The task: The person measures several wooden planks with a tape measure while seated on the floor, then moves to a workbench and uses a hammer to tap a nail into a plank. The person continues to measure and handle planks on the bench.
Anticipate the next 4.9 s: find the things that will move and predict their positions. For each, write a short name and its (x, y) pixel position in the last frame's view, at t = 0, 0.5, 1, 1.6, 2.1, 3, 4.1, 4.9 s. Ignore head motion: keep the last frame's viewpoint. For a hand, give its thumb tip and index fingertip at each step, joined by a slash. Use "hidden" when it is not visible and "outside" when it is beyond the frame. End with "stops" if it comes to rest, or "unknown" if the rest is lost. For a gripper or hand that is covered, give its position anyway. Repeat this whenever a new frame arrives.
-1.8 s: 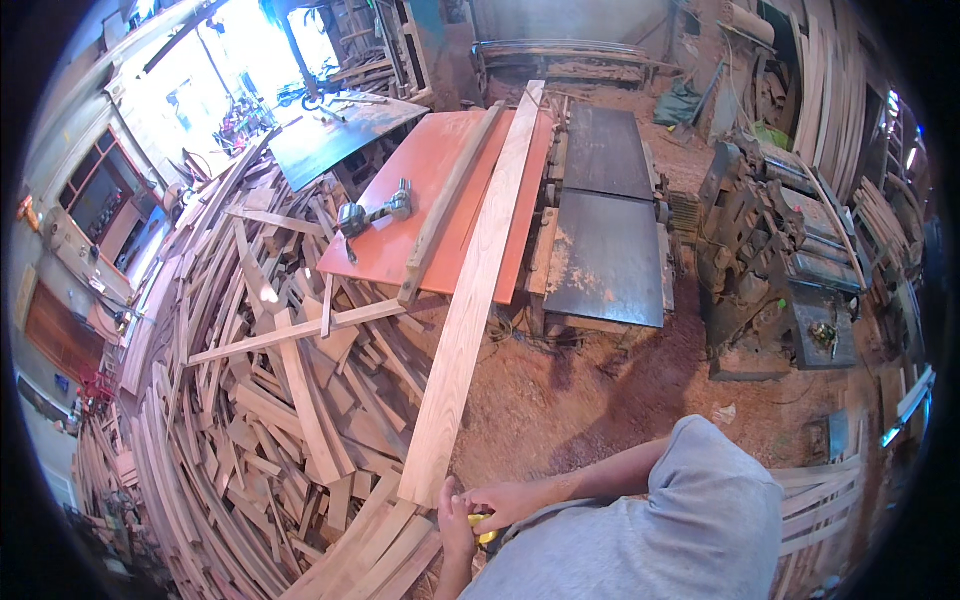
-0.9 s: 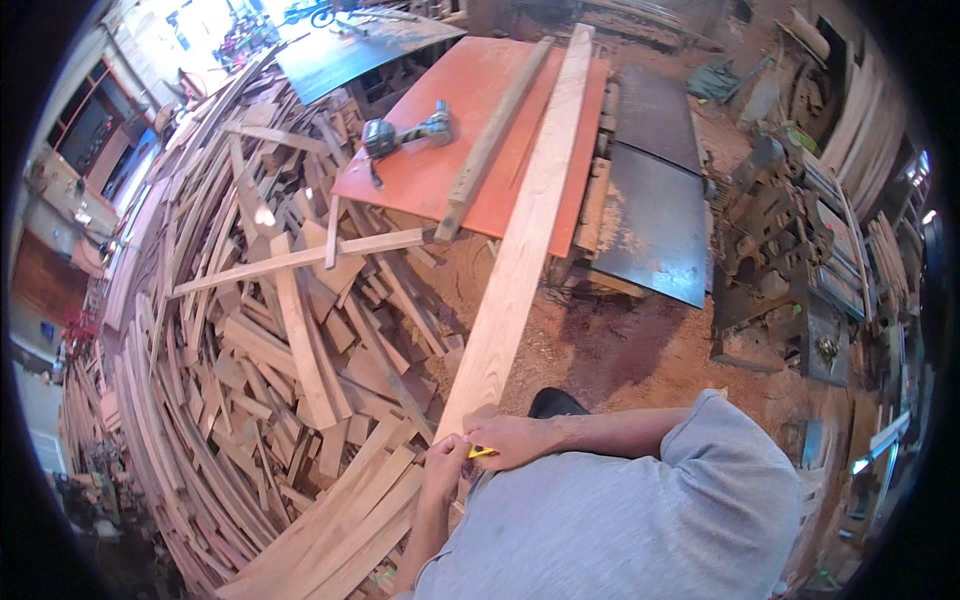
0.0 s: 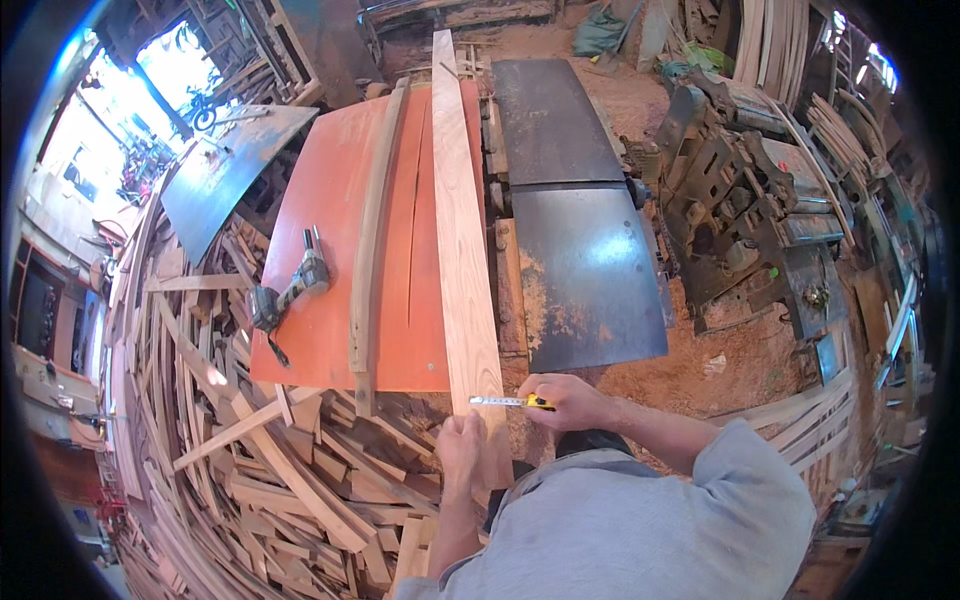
long pale wooden plank: (461, 240) (431, 245) (434, 273) stops
yellow tape measure: (537, 402) (608, 349) (608, 306) stops
bundle of thin wood strips: hidden hidden (485, 104) (462, 46) (450, 133) (388, 372) (268, 479) (318, 489)
left hand: (470, 419)/(470, 432) (414, 487)/(407, 492) (459, 275)/(440, 253) (462, 273)/(442, 251) (374, 251)/(388, 259) (346, 576)/(337, 573) (221, 531)/(235, 532) (212, 585)/(223, 578)
right hand: (532, 414)/(535, 405) (602, 342)/(610, 345) (561, 158)/(535, 172) (472, 48)/(468, 47) (413, 219)/(419, 238) (422, 334)/(422, 328) (310, 436)/(310, 428) (429, 392)/(410, 362)

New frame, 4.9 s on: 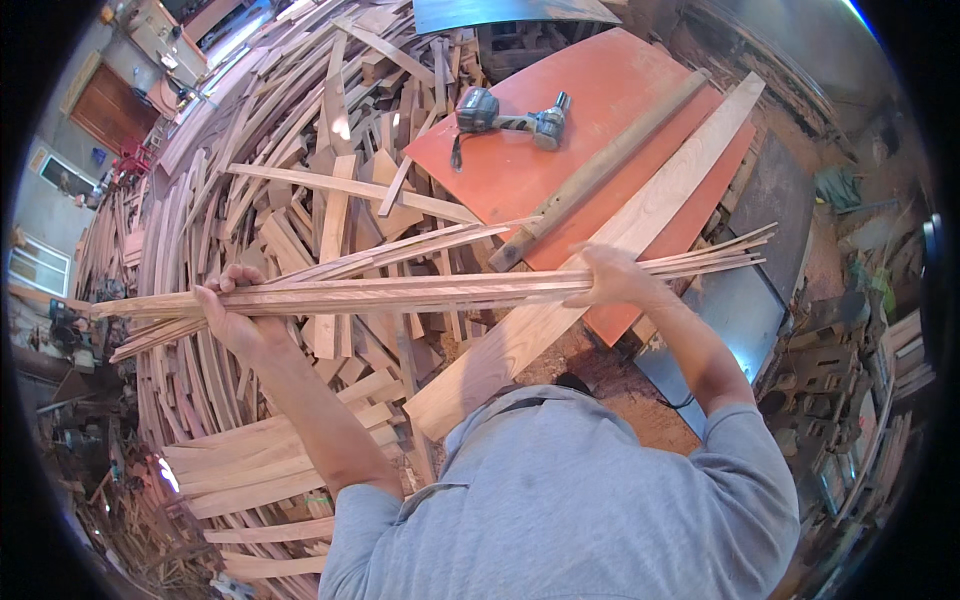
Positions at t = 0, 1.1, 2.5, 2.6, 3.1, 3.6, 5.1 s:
bundle of thin wood strips: (435, 291) (641, 280) (580, 310) (578, 305) (588, 312) (623, 339) (641, 139)
left hand: (192, 287)/(213, 290) (623, 287)/(615, 275) (541, 353)/(539, 340) (539, 369)/(544, 350) (549, 396)/(547, 379) (434, 430)/(437, 409) (631, 194)/(615, 183)
right hand: (571, 301)/(577, 265) (555, 379)/(559, 375) (551, 354)/(548, 349) (549, 355)/(548, 350) (579, 347)/(581, 343) (689, 302)/(693, 295) (656, 117)/(625, 117)

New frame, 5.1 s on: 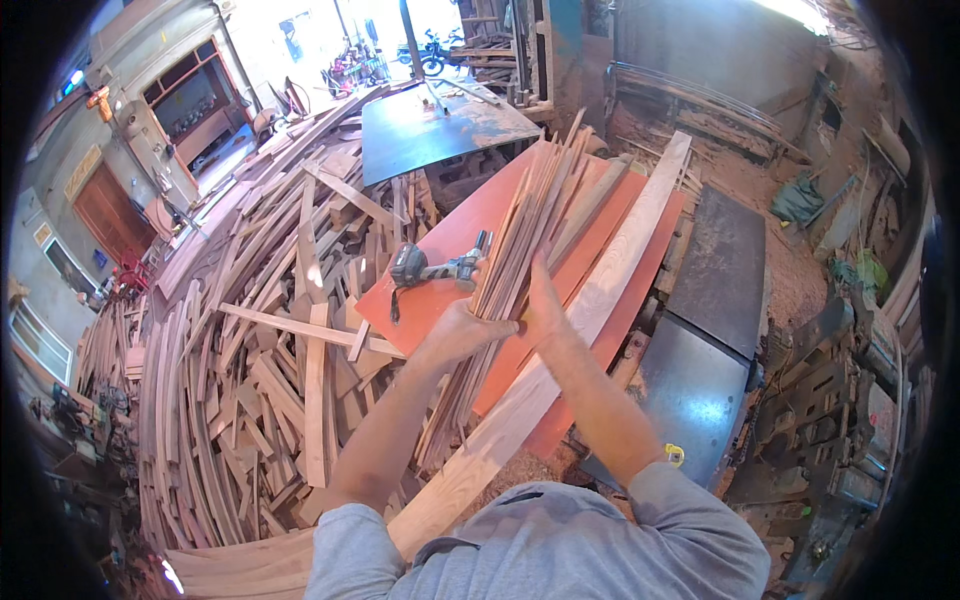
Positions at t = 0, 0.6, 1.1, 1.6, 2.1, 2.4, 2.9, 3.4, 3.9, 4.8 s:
yellow tape measure: (674, 454) (674, 454) (674, 454) (674, 454) (674, 454) (674, 454) (674, 454) (666, 450) (629, 561) outside
bundle of thin wood strips: (502, 285) (532, 336) (502, 172) (535, 216) (603, 283) (656, 81) hidden hidden hidden hidden
left hand: (513, 331)/(504, 322) (510, 406)/(508, 373) (543, 346)/(532, 305) (516, 377)/(511, 338) (474, 393)/(460, 365) (444, 417)/(426, 395) (533, 439)/(529, 410) (555, 476)/(571, 458) (567, 547)/(580, 537) (653, 573)/(651, 567)
right hand: (532, 249)/(507, 258) (534, 301)/(533, 299) (510, 261)/(513, 207) (504, 307)/(502, 287) (573, 303)/(566, 308) (682, 100)/(666, 118) (687, 387)/(688, 399) (645, 453)/(657, 447) (641, 532)/(632, 536) outside

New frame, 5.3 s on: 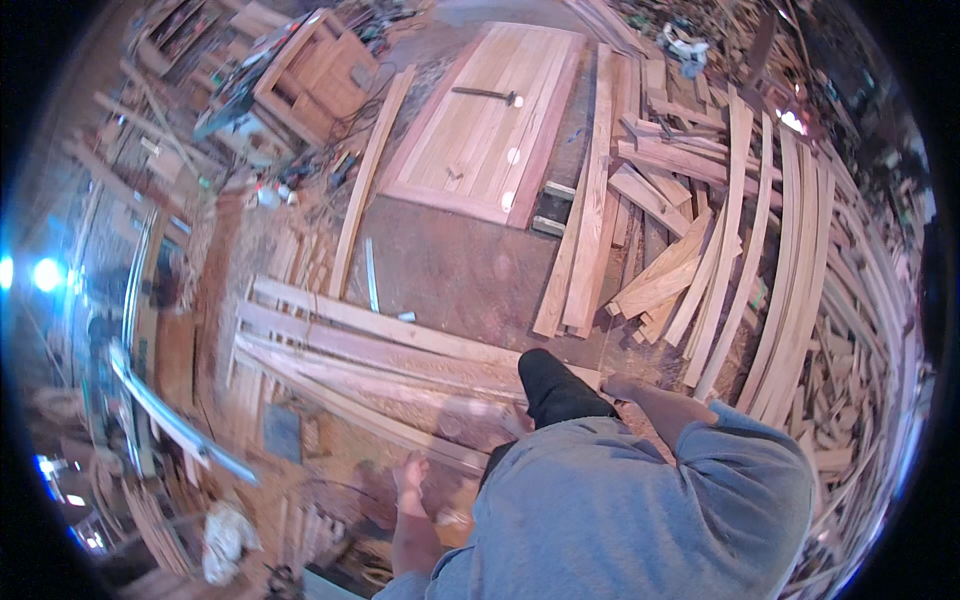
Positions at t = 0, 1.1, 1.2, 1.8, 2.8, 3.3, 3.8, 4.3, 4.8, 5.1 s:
yellow tape measure: hidden hidden hidden hidden (489, 62) (432, 114) (466, 280) (516, 512) outside outside
wooden-handled hammer: (489, 94) (489, 94) (489, 94) (486, 92) (465, 72) (541, 176) (626, 223) (689, 346) (729, 477) (740, 542)
left hand: (420, 451)/(422, 453) (432, 128)/(434, 140) (432, 119)/(434, 131) (489, 96)/(493, 103) (506, 71)/(488, 82) (503, 145)/(501, 154) (606, 212)/(609, 224) (613, 321)/(614, 316) (715, 478)/(716, 471) (726, 545)/(728, 534)
right hand: (599, 395)/(605, 395) (534, 135)/(539, 140) (533, 131)/(538, 135) (515, 105)/(526, 105) (488, 83)/(499, 85) (439, 125)/(436, 130) (434, 266)/(430, 277) (519, 519)/(512, 519) outside outside

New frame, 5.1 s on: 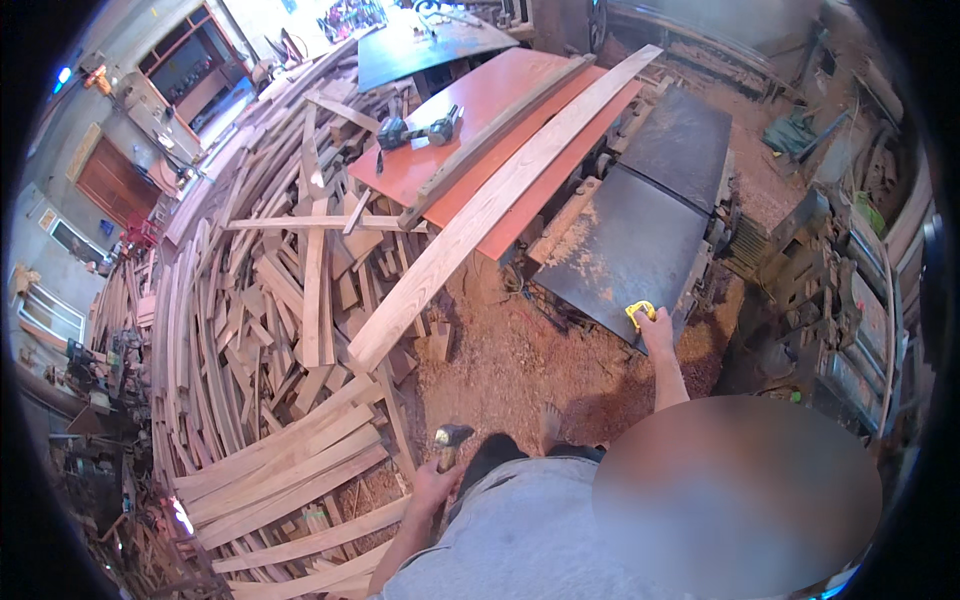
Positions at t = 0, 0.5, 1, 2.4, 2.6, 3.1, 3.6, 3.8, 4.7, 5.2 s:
long pale wooden plank: (507, 183) (507, 183) (507, 183) (480, 126) (457, 126) (413, 154) stops
yellow tape measure: (641, 313) hidden hidden (635, 291) stops
wooden-handled hammer: (444, 465) (385, 290) (382, 320) (321, 241) (329, 204) (404, 226) (421, 226) (421, 225) (430, 254) (424, 243)
short measuring tape strip: hidden hidden hidden hidden hidden (446, 236) (447, 237) (457, 241) (504, 193) (502, 191)
left hand: (462, 467)/(455, 471) (401, 303)/(396, 309) (387, 304)/(386, 310) (331, 257)/(331, 257) (334, 227)/(336, 225) (410, 238)/(420, 236) (430, 239)/(434, 241) (433, 238)/(435, 240) (435, 260)/(431, 266) (431, 255)/(428, 259)
right hand: (637, 312)/(646, 318) (499, 162)/(505, 163) (471, 126)/(483, 123) (486, 121)/(490, 127) (471, 134)/(479, 141) (448, 239)/(450, 244) (457, 244)/(461, 251) (478, 248)/(479, 252) (535, 205)/(538, 205) (533, 205)/(536, 204)

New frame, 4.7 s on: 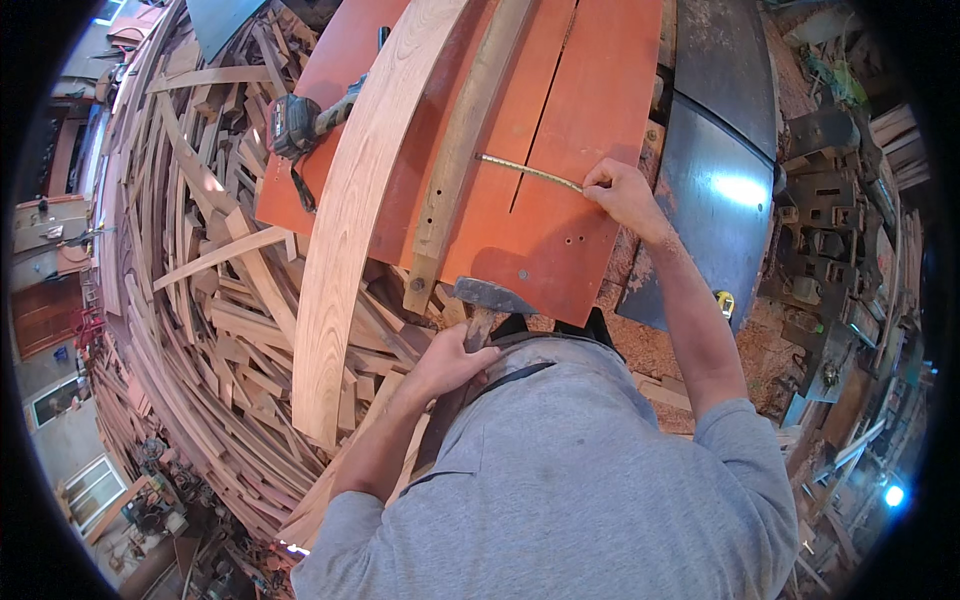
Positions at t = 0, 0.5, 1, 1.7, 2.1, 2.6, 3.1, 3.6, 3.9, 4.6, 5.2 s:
wooden-handled hammer: (475, 333) (457, 317) (477, 322) (471, 319) (459, 317) (474, 312) (491, 270) (540, 78) outside outside (611, 127)
short measuring tape strip: (531, 171) (529, 173) (529, 174) (528, 174) (529, 175) (612, 53) outside outside outside outside outside
left hand: (496, 353)/(486, 349) (477, 332)/(470, 331) (493, 345)/(483, 343) (493, 336)/(482, 336) (480, 337)/(472, 333) (492, 337)/(479, 331) (514, 291)/(499, 292) (563, 109)/(545, 110) (589, 30)/(568, 29) outside (601, 167)/(576, 158)
right hand: (590, 191)/(591, 187) (589, 194)/(593, 192) (590, 193)/(591, 191) (589, 192)/(588, 190) (589, 194)/(589, 192) (647, 99)/(650, 100) outside stops

